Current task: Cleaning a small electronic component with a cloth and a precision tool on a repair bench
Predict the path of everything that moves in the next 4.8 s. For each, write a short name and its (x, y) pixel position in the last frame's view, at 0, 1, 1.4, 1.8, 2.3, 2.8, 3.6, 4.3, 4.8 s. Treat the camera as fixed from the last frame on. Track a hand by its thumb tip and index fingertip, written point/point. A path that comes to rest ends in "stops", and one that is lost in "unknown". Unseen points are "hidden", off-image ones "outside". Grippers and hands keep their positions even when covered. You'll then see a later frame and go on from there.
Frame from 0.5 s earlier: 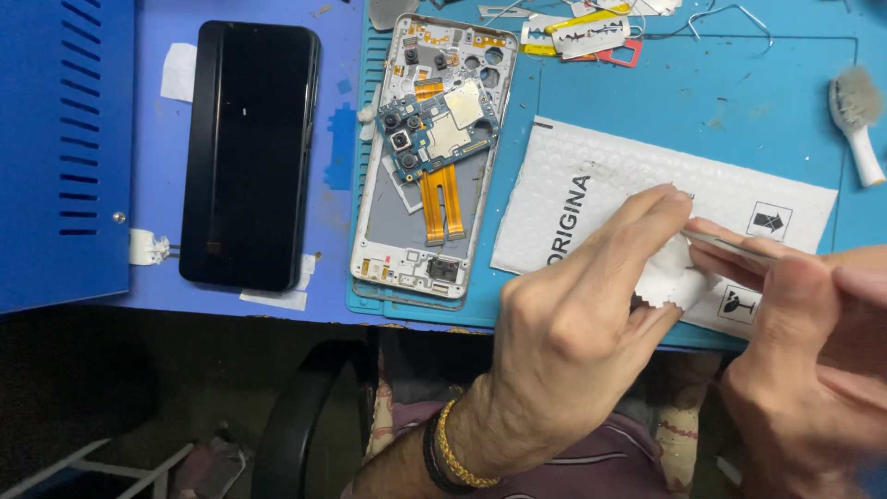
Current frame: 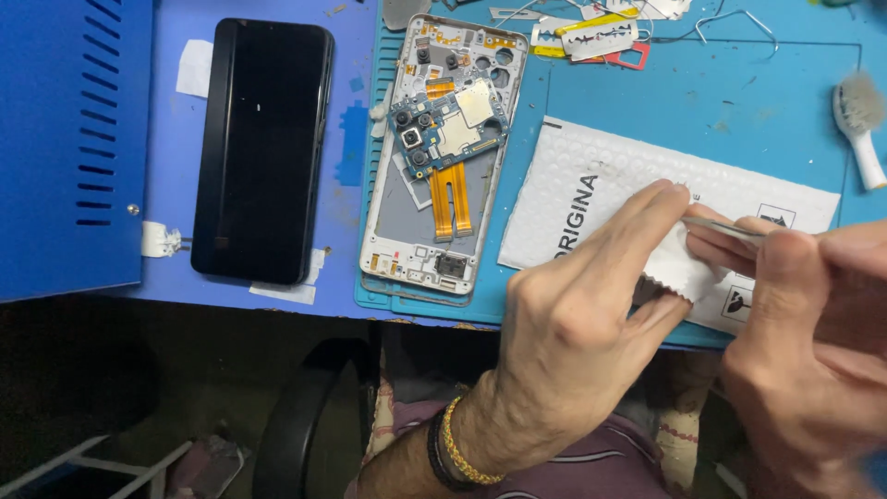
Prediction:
white cleaning cloth: (681, 268) (676, 281) (675, 284) (667, 279) (674, 283) (672, 289) (689, 294) (694, 291) (703, 282)
metal tweezers: (732, 229) (729, 233) (732, 246) (727, 236) (728, 234) (726, 234) (736, 247) (732, 232) (746, 241)
left hand: (669, 277)/(676, 198) (666, 276)/(680, 197) (667, 292)/(675, 198) (648, 288)/(676, 200) (652, 289)/(681, 203) (656, 290)/(682, 205) (683, 296)/(686, 207) (694, 292)/(688, 209) (695, 293)/(685, 204)
right hand: (793, 226)/(804, 252) (775, 228)/(796, 241) (783, 247)/(818, 244) (776, 233)/(772, 251) (780, 223)/(772, 244) (780, 223)/(756, 241) (793, 241)/(814, 247) (784, 223)/(782, 242) (815, 244)/(819, 252)

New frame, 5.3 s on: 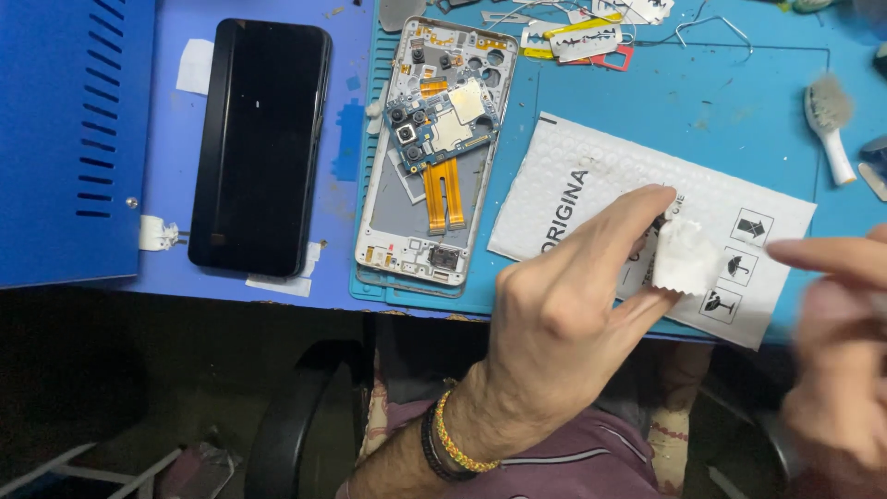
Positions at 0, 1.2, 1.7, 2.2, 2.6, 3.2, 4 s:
white cleaning cloth: (686, 258) (687, 231) (709, 230) (729, 191) (721, 193) (722, 172) (722, 172)
small green circuit board: hidden hidden (662, 241) (676, 241) (675, 229) (676, 245) (677, 242)
left hand: (666, 264)/(661, 200) (663, 243)/(659, 193) (692, 255)/(657, 195) (711, 277)/(665, 187) (704, 278)/(671, 175) (699, 268)/(663, 171) (690, 268)/(665, 173)

